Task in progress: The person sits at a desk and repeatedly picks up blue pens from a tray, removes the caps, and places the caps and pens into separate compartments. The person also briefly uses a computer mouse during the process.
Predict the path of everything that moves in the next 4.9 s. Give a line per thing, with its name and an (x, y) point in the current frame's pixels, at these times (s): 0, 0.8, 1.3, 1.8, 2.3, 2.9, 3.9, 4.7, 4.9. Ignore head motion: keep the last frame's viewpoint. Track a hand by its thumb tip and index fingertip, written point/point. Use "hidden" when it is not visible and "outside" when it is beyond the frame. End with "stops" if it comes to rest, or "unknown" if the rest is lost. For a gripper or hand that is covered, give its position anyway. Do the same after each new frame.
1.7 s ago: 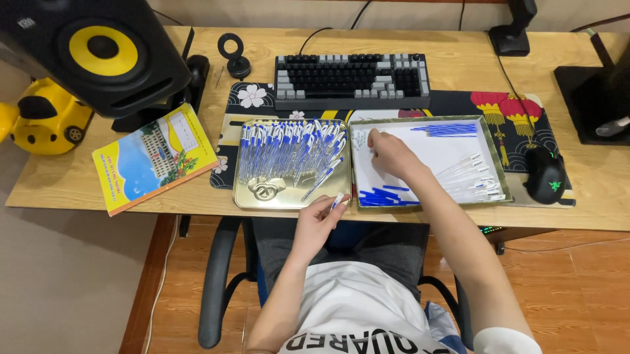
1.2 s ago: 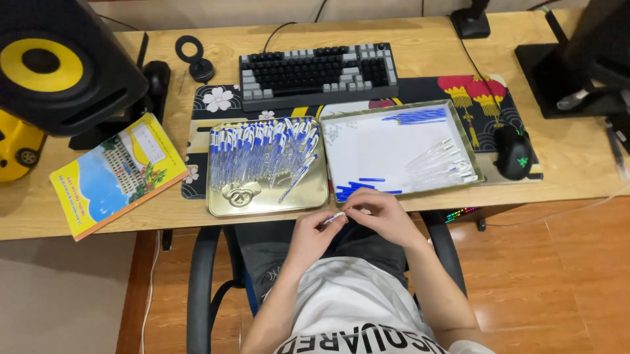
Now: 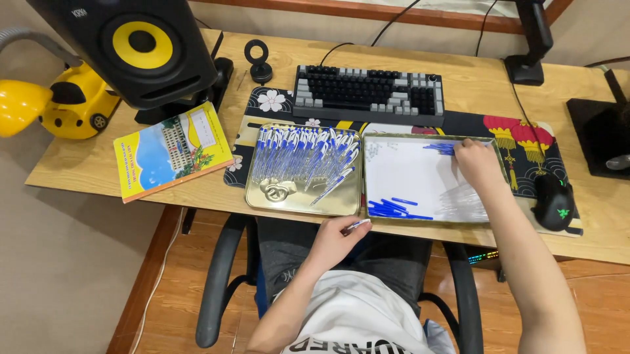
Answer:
clear pen barrel with white clip: (354, 226) (359, 219) (359, 221) (356, 220) (361, 235) (363, 230) (366, 210) stops
thin blue ink refill: hidden hidden (470, 139) (461, 182) (423, 218) (404, 216) (406, 198) hidden hidden
left hand: (369, 226)/(367, 229) (364, 225)/(364, 220) (363, 224)/(364, 220) (362, 224)/(361, 218) (375, 238)/(369, 233) (379, 232)/(373, 229) (381, 212)/(371, 207) stops
right hand: (460, 158)/(460, 152) (464, 152)/(461, 150) (475, 148)/(475, 136) (461, 182)/(455, 174) (419, 219)/(416, 213) (406, 217)/(402, 212) (406, 199)/(403, 196) (397, 203)/(397, 197) (397, 207)/(398, 199)

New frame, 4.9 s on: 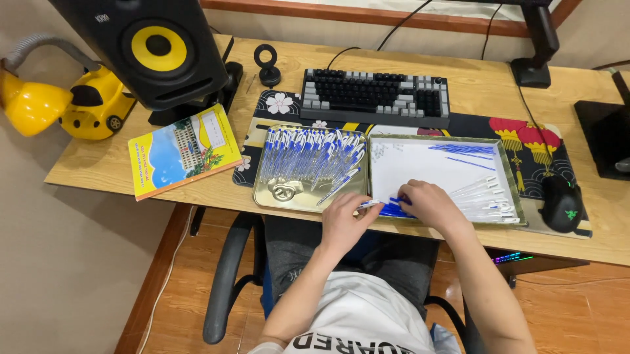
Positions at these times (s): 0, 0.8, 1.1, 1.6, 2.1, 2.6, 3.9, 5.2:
clear pen barrel with white clip: (366, 205) (366, 202) (368, 205) (379, 213) (381, 214) (382, 218) (386, 221) (380, 209)
short blue pen cap piece: hidden (391, 202) (396, 197) (399, 211) (398, 214) (401, 218) (399, 220) hidden
black computer mouse: (561, 204) (561, 204) (561, 204) (561, 204) (561, 204) (561, 204) (561, 204) (557, 184)
left hand: (381, 206)/(372, 205) (378, 205)/(374, 200) (380, 208)/(376, 202) (387, 216)/(383, 209) (387, 218)/(385, 211) (390, 223)/(388, 215) (386, 227)/(393, 216) (379, 221)/(388, 200)
right hand: (401, 205)/(402, 197) (385, 206)/(382, 200) (399, 195)/(392, 192) (394, 215)/(389, 208) (395, 218)/(389, 213) (398, 224)/(395, 218) (404, 225)/(402, 217) (550, 177)/(570, 172)

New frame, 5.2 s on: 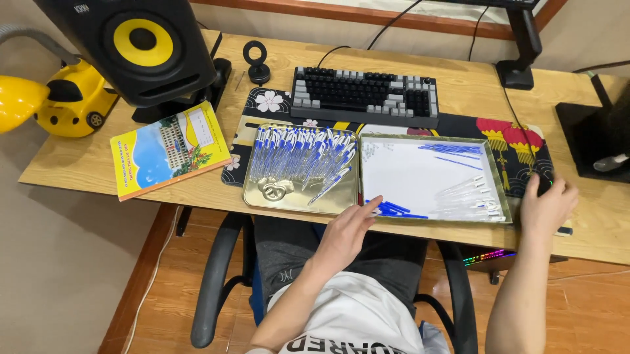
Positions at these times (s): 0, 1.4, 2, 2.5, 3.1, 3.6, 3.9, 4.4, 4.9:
clear pen barrel with white clip: (372, 209) (357, 207) (350, 216) (356, 224) (354, 218) (356, 221) stops
short blue pen cap piece: hidden (364, 195) (353, 187) (347, 197) (336, 189) stops
black computer mouse: (541, 184) (523, 180) (525, 179) (530, 184) (525, 182) (528, 181) (520, 178) stops
left hand: (371, 221)/(380, 201) (359, 210)/(364, 191) (356, 207)/(341, 177) (357, 208)/(350, 193) (350, 205)/(339, 180) (349, 207)/(334, 185) (349, 207)/(331, 178) (349, 204)/(326, 175) (347, 203)/(338, 184)
right hand: (535, 177)/(553, 173) (512, 183)/(527, 167) (514, 185)/(533, 163) (518, 189)/(540, 172) (520, 182)/(532, 168) (518, 183)/(538, 164) (512, 185)/(530, 166) (513, 185)/(528, 167) (512, 185)/(533, 171)

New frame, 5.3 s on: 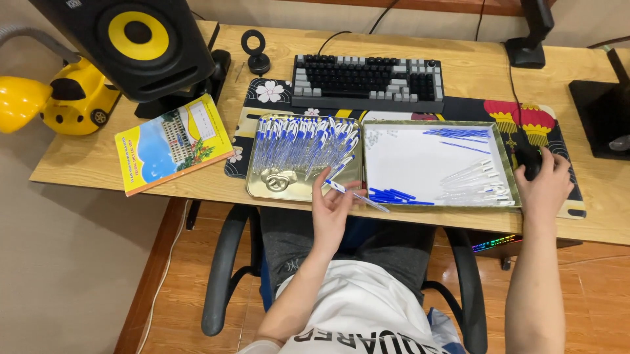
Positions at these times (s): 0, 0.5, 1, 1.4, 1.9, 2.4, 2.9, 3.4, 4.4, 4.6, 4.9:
clear pen barrel with white clip: (356, 197) (357, 211) (359, 213) (361, 216) (356, 216) (359, 216) hidden hidden hidden hidden hidden
short blue pen cap piece: (328, 182) (342, 177) (345, 181) (346, 189) (344, 185) (348, 185) hidden hidden hidden hidden hidden
clear pen barrel with white clip: hidden hidden hidden hidden hidden hidden hidden hidden hidden (455, 183) (391, 204)
left hand: (349, 192)/(332, 169) (355, 196)/(342, 172) (360, 200)/(346, 178) (361, 203)/(346, 188) (360, 202)/(346, 182) (363, 205)/(346, 179) (304, 140)/(294, 120) (310, 145)/(304, 131) (357, 208)/(364, 202) (356, 209)/(363, 205) (371, 217)/(380, 229)
right hand: (524, 168)/(544, 150) (520, 169)/(531, 151) (514, 169)/(526, 151) (527, 163)/(554, 144) (535, 162)/(562, 148) (537, 162)/(562, 149) (536, 163)/(559, 150) (558, 163)/(570, 153) (463, 190)/(458, 184) (465, 189)/(462, 183) (394, 229)/(388, 227)

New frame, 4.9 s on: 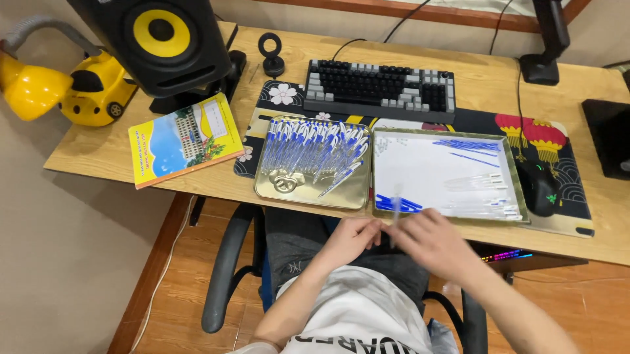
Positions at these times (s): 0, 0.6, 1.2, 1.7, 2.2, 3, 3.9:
clear pen barrel with white clip: (397, 209) (350, 195) (362, 200) (377, 216) (377, 214) (381, 209) (376, 215)
thin blue ink refill: (474, 159) (474, 159) (474, 159) (474, 159) (474, 159) (471, 154) (477, 187)
left hand: (376, 222)/(384, 234) (353, 200)/(361, 201) (361, 208)/(364, 200) (372, 221)/(372, 215) (374, 220)/(375, 212) (379, 215)/(382, 211) (375, 221)/(378, 212)
right hand: (398, 234)/(393, 232) (426, 161)/(420, 154) (415, 155)/(410, 144) (393, 212)/(391, 205) (394, 214)/(391, 206) (481, 159)/(480, 162) (467, 186)/(467, 184)

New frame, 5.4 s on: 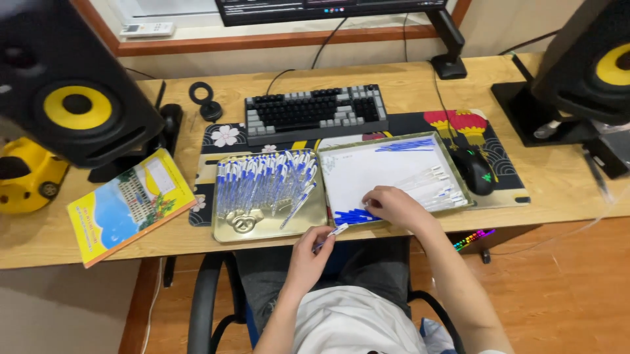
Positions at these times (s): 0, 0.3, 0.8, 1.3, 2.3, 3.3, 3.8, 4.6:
clear pen barrel with white clip: (334, 233) (335, 235) (322, 240) (331, 242) (332, 209) (334, 205) (331, 205) (315, 189)
short blue pen cap piece: hidden hidden (357, 233) (352, 232) (354, 193) (347, 196) (341, 198) hidden
left hand: (333, 239)/(333, 231) (335, 239)/(334, 232) (332, 238)/(331, 242) (338, 244)/(340, 235) (337, 211)/(337, 198) (337, 211)/(337, 197) (335, 208)/(335, 195) (317, 203)/(322, 186)
right hand: (367, 210)/(364, 203) (363, 216)/(356, 207) (358, 237)/(351, 236) (352, 235)/(347, 230) (351, 194)/(357, 182) (350, 194)/(352, 186) (348, 208)/(345, 187) outside

